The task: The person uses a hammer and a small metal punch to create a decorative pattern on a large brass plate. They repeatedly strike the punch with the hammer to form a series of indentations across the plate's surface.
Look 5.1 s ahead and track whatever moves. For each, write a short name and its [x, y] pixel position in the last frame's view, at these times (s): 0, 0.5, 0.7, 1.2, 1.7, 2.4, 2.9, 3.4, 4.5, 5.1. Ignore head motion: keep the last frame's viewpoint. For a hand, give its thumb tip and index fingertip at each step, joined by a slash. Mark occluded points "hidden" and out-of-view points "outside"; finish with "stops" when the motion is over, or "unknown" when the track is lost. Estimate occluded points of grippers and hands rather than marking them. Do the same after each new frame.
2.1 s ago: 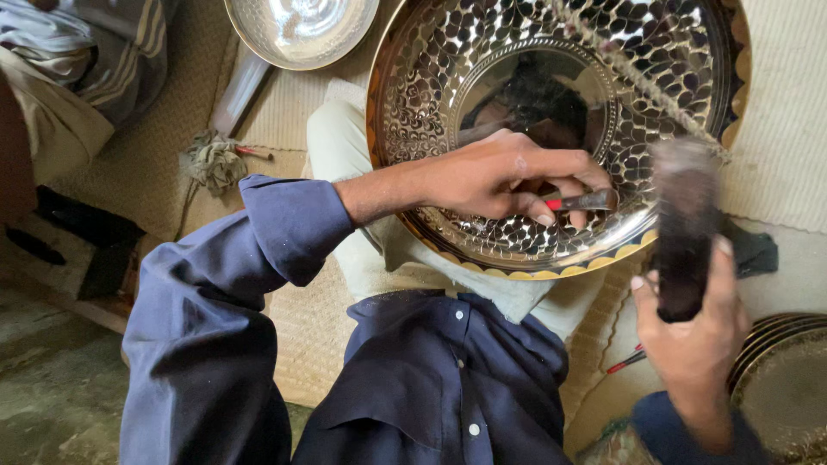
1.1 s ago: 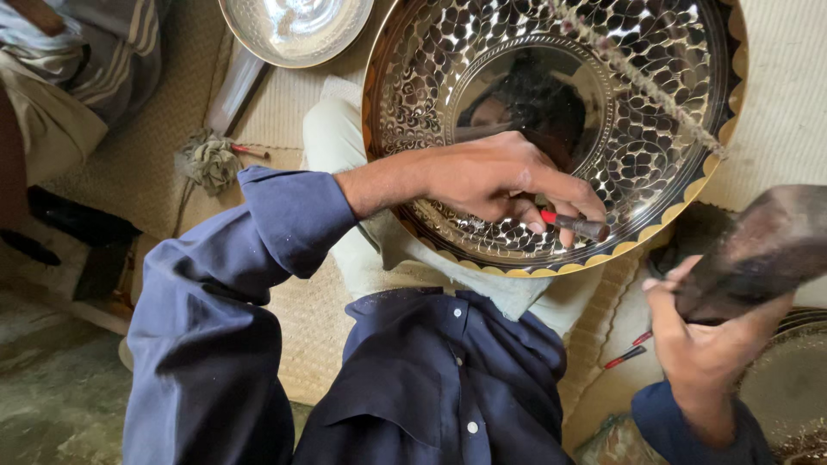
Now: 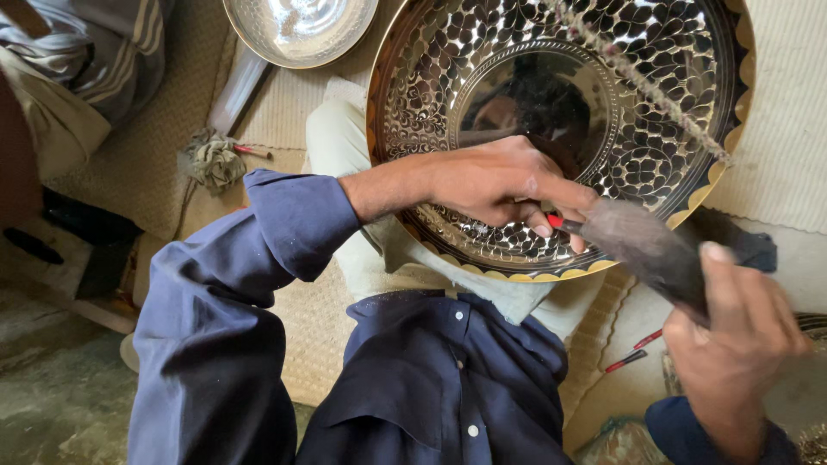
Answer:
dark wooden mallet: [653, 254] [765, 322] [689, 247] [681, 283] [728, 391] [710, 302] [657, 257] [732, 261] [720, 282] [723, 320]
metal punch with red band: [563, 225] [585, 219] [586, 184] [570, 232] [564, 250] [570, 240] [573, 241] [576, 244] [571, 213] [578, 253]
left hand: [533, 217]/[613, 217] [524, 201]/[608, 199] [565, 201]/[609, 184] [544, 251]/[612, 221] [532, 258]/[599, 246] [540, 251]/[603, 231] [525, 234]/[604, 225] [517, 232]/[608, 230] [542, 219]/[601, 207] [545, 246]/[614, 246]
right hand: [686, 286]/[742, 246] [693, 277]/[717, 277] [655, 284]/[732, 255] [596, 306]/[662, 297] [659, 341]/[771, 367] [650, 311]/[706, 299] [668, 304]/[707, 265] [649, 293]/[707, 255] [644, 307]/[740, 280] [625, 328]/[728, 331]

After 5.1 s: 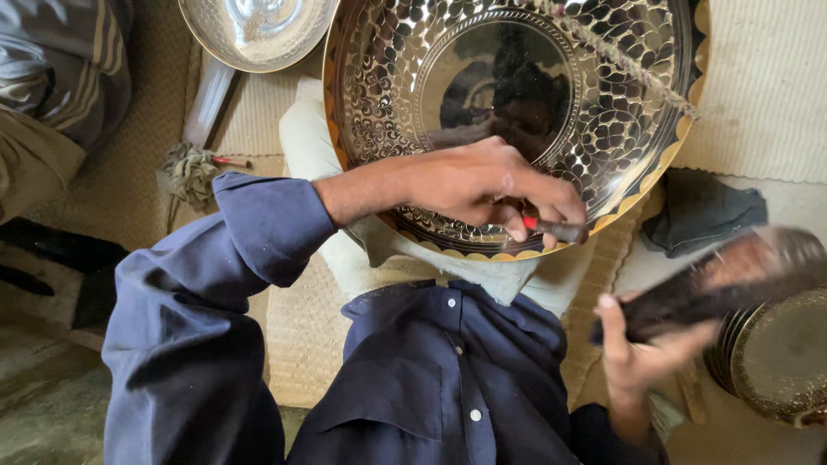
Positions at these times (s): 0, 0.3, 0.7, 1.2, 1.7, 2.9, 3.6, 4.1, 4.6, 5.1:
dark wooden mallet: [713, 282] [726, 359] [700, 274] [620, 250] [674, 251] [668, 248] [759, 333] [722, 260] [737, 248] [664, 234]
metal punch with red band: [554, 229] [553, 227] [556, 229] [539, 227] [555, 231] [559, 223] [563, 232] [565, 221] stops
right hand: [618, 301]/[719, 292] [642, 308]/[770, 342] [643, 296]/[724, 267] [656, 293]/[669, 257] [654, 293]/[712, 262] [662, 286]/[690, 275] [677, 294]/[826, 313] [653, 281]/[736, 239] [668, 281]/[729, 248] [678, 278]/[700, 243]

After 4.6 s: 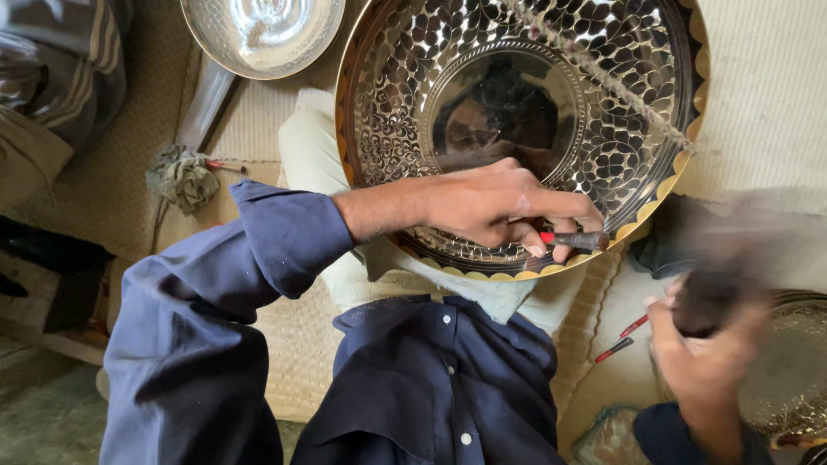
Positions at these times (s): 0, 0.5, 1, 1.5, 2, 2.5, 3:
dark wooden mallet: [724, 274] [658, 258] [737, 277] [681, 265] [682, 288] [728, 229] [607, 197]
metal punch with red band: [572, 239] [572, 241] [574, 243] [576, 243] [483, 201] [501, 205] [508, 212]
left hand: [522, 234]/[597, 230] [517, 233]/[593, 234] [524, 240]/[604, 232] [525, 233]/[606, 222] [496, 226]/[486, 177] [495, 227]/[496, 179] [495, 229]/[504, 186]
right hand: [657, 302]/[716, 274] [668, 300]/[694, 269] [654, 300]/[731, 263] [674, 305]/[680, 277] [584, 279]/[662, 258] [645, 294]/[731, 242] [672, 259]/[685, 179]

